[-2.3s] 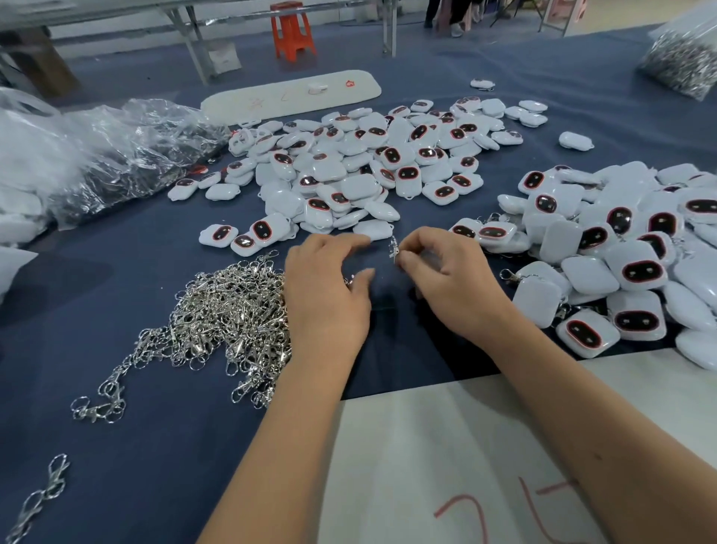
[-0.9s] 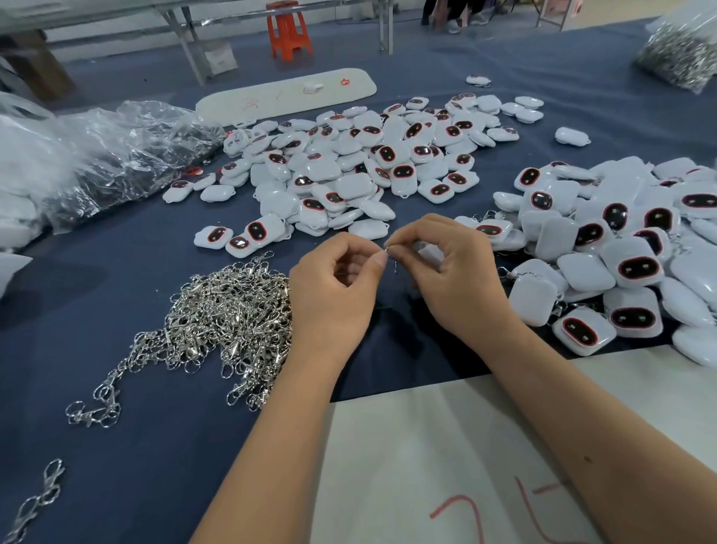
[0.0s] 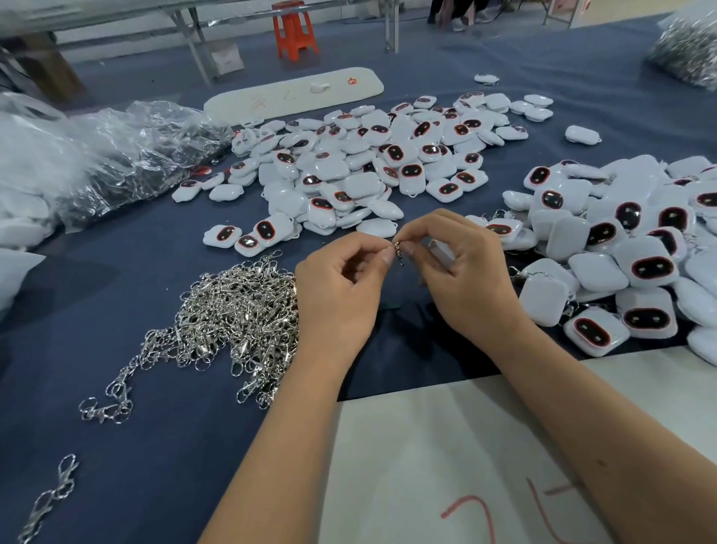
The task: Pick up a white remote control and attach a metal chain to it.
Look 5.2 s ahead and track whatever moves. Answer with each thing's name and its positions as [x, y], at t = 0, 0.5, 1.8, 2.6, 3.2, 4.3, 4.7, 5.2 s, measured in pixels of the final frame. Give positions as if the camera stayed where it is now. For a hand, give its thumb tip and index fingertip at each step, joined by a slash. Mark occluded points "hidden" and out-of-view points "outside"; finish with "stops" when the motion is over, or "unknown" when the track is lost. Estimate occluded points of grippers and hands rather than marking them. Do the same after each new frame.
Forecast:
white remote control: [443, 254] [435, 257] [434, 255] [440, 255] [435, 226] [429, 251] [435, 245] [428, 246]
metal chain with clasp: [399, 252] [396, 262] [395, 259] [395, 258] [397, 263] [406, 280] [407, 273] [409, 263]
left hand: [389, 253]/[396, 251] [379, 260]/[388, 263] [385, 255]/[394, 256] [378, 249]/[385, 256] [377, 254]/[383, 259] [386, 265]/[393, 269] [394, 258]/[397, 260] [397, 256]/[403, 251]
right hand: [408, 244]/[400, 245] [405, 257]/[398, 261] [403, 248]/[395, 250] [409, 244]/[400, 249] [412, 238]/[429, 213] [423, 237]/[413, 249] [432, 231]/[418, 241] [431, 236]/[417, 242]

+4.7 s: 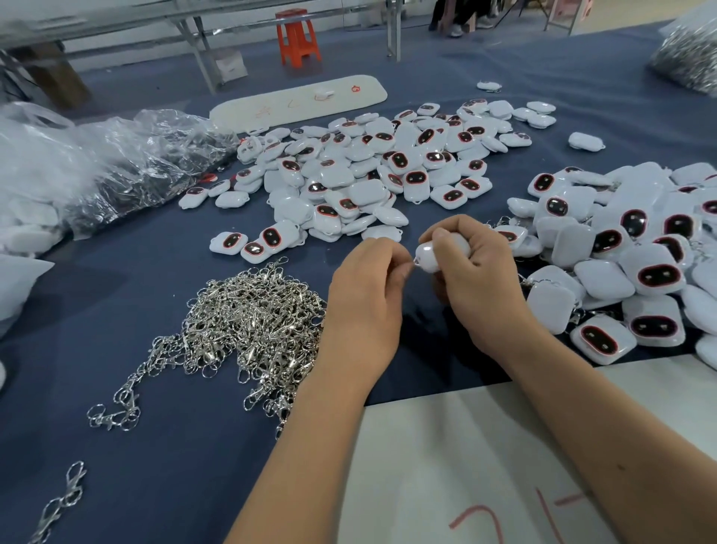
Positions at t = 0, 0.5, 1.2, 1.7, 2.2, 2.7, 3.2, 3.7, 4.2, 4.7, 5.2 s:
white remote control: [440, 252] [434, 254] [434, 246] [420, 247] [419, 241] [411, 243] [414, 247] [415, 239] [443, 232] [496, 213] [496, 213]
metal chain with clasp: [413, 280] [415, 271] [416, 259] [392, 266] [394, 244] [379, 242] [371, 249] [363, 256] [399, 253] hidden hidden
white remote control: [382, 233] [382, 233] [382, 233] [382, 233] [382, 233] [382, 233] [382, 233] [382, 233] [382, 233] [378, 237] [381, 264]
left hand: [400, 266]/[403, 267] [403, 263]/[409, 259] [403, 259]/[411, 253] [385, 256]/[394, 253] [396, 257]/[390, 244] [370, 251]/[375, 247] [371, 259]/[384, 263] [378, 254]/[374, 246] [377, 269]/[377, 240] [362, 279]/[364, 277] [329, 247]/[329, 237]
right hand: [438, 238]/[423, 248] [436, 243]/[423, 250] [445, 227]/[429, 239] [427, 223]/[416, 235] [428, 220]/[411, 226] [397, 257]/[399, 230] [400, 251]/[400, 238] [409, 246]/[404, 225] [419, 235]/[436, 215] [393, 279]/[376, 228] [376, 283]/[372, 240]

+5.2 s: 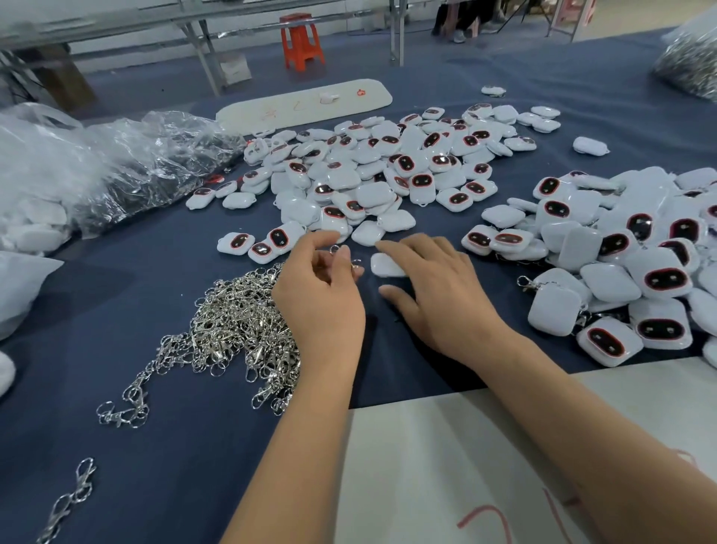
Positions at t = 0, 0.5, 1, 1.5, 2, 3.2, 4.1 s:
white remote control: [389, 265] [415, 258] [422, 269] [433, 253] hidden [441, 264] [437, 264]
metal chain with clasp: [343, 254] [376, 259] [382, 255] [388, 250] [398, 255] [404, 262] [402, 275]
left hand: [337, 248]/[338, 238] [372, 255]/[362, 258] [397, 259]/[384, 259] [388, 264]/[372, 266] [394, 268]/[381, 263] [395, 264]/[404, 266] [388, 268]/[398, 274]
right hand: [383, 284]/[378, 242] [397, 265]/[395, 260] [389, 275]/[394, 271] [425, 250]/[416, 241] [403, 255]/[401, 265] [407, 264]/[405, 266] [411, 267]/[406, 267]

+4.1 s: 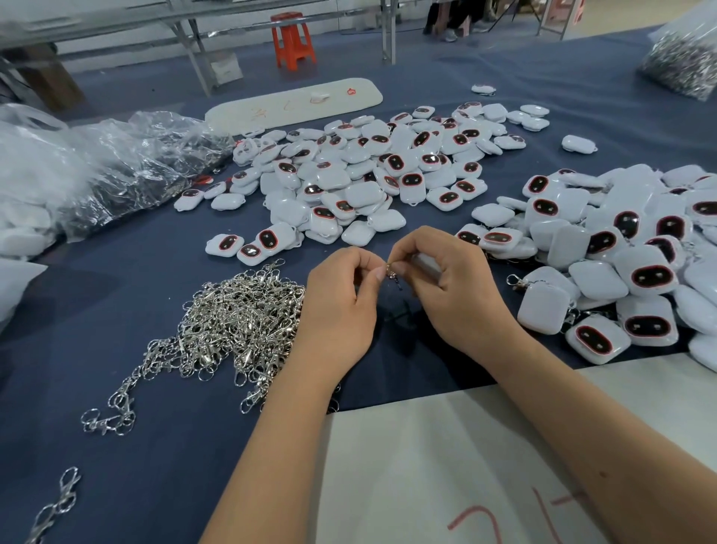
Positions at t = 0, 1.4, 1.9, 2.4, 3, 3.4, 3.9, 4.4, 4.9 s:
white remote control: [426, 264] [424, 260] [424, 249] [432, 241] [430, 244] [428, 263] stops
left hand: [377, 268]/[387, 274] [374, 263]/[383, 267] [382, 269]/[389, 273] [393, 273]/[397, 275] [397, 276]/[400, 277] [388, 267]/[395, 266] [383, 267]/[391, 270] [382, 266]/[392, 270] [374, 261]/[380, 266]
right hand: [400, 267]/[396, 267] [409, 257]/[408, 235] [405, 251]/[414, 230] [422, 235]/[419, 221] [425, 237]/[414, 215] [399, 258]/[389, 261] [398, 268]/[388, 269] stops

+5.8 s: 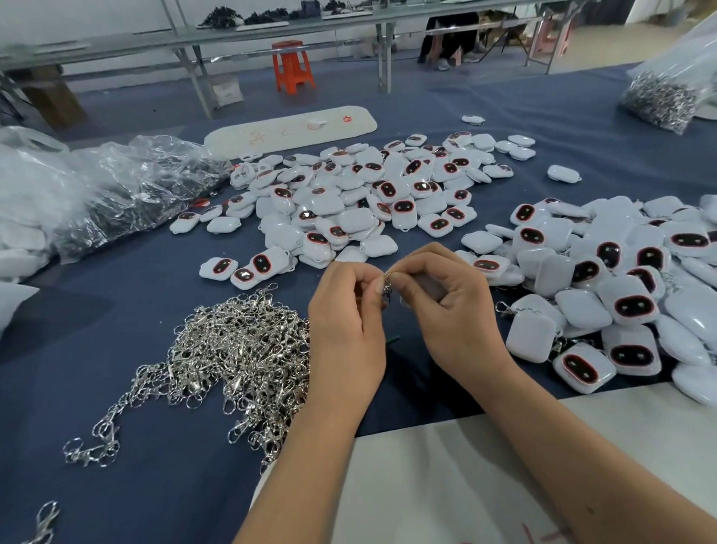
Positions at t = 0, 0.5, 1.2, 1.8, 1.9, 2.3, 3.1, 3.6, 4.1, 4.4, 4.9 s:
white remote control: [428, 288] [418, 292] [412, 275] [414, 279] [415, 278] [420, 275] [404, 277] [407, 263] [404, 274] [403, 280] [400, 270]
metal chain with clasp: [385, 293] [383, 295] [392, 302] [392, 313] [392, 312] [392, 289] [376, 307] [376, 268] [354, 279] [370, 294] [379, 283]
left hand: [372, 277]/[381, 283] [366, 279]/[376, 283] [378, 292]/[385, 298] [375, 297]/[384, 303] [375, 299]/[385, 301] [382, 291]/[387, 291] [370, 293]/[381, 295] [378, 282]/[376, 274] [369, 279]/[374, 272] [363, 294]/[381, 290] [373, 282]/[376, 275]
right hand: [395, 279]/[387, 283] [386, 279]/[384, 284] [398, 268]/[402, 252] [399, 276]/[410, 259] [399, 276]/[413, 261] [403, 267]/[420, 262] [401, 276]/[407, 263] [417, 262]/[413, 251] [405, 268]/[397, 263] [393, 272]/[394, 269] [401, 277]/[390, 257]

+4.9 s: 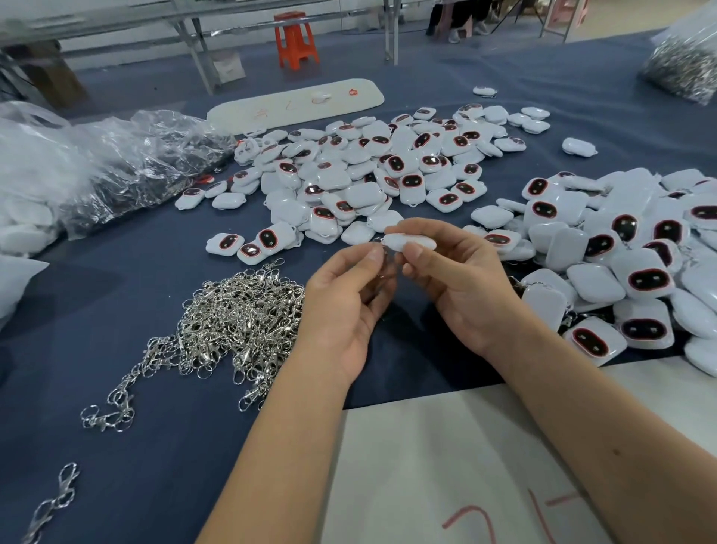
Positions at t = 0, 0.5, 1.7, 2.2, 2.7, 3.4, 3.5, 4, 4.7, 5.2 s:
white remote control: [409, 242] [403, 246] [455, 207] [447, 220] stops
metal chain with clasp: [387, 256] [372, 247] hidden hidden hidden hidden hidden hidden hidden hidden
white remote control: [385, 220] [385, 220] [385, 220] [408, 242] [431, 265] [440, 260] stops
metal chain with clasp: hidden hidden hidden hidden [374, 259] [396, 256] [394, 255] [392, 265] [398, 261] [401, 271]
left hand: [381, 255]/[384, 248] [363, 253]/[367, 244] [344, 284]/[325, 251] [339, 277]/[330, 278] [352, 252]/[351, 253] [374, 261]/[386, 259] [374, 260]/[383, 255] [387, 269]/[379, 255] [391, 266]/[394, 267] [391, 267]/[398, 271]
right hand: [410, 249]/[398, 229] [397, 255]/[393, 234] [418, 266]/[402, 228] [381, 249]/[386, 239] [399, 259]/[394, 259] [400, 264]/[397, 260] [400, 262]/[397, 260] [399, 263]/[391, 258] [405, 259]/[399, 262] [405, 262]/[400, 263]

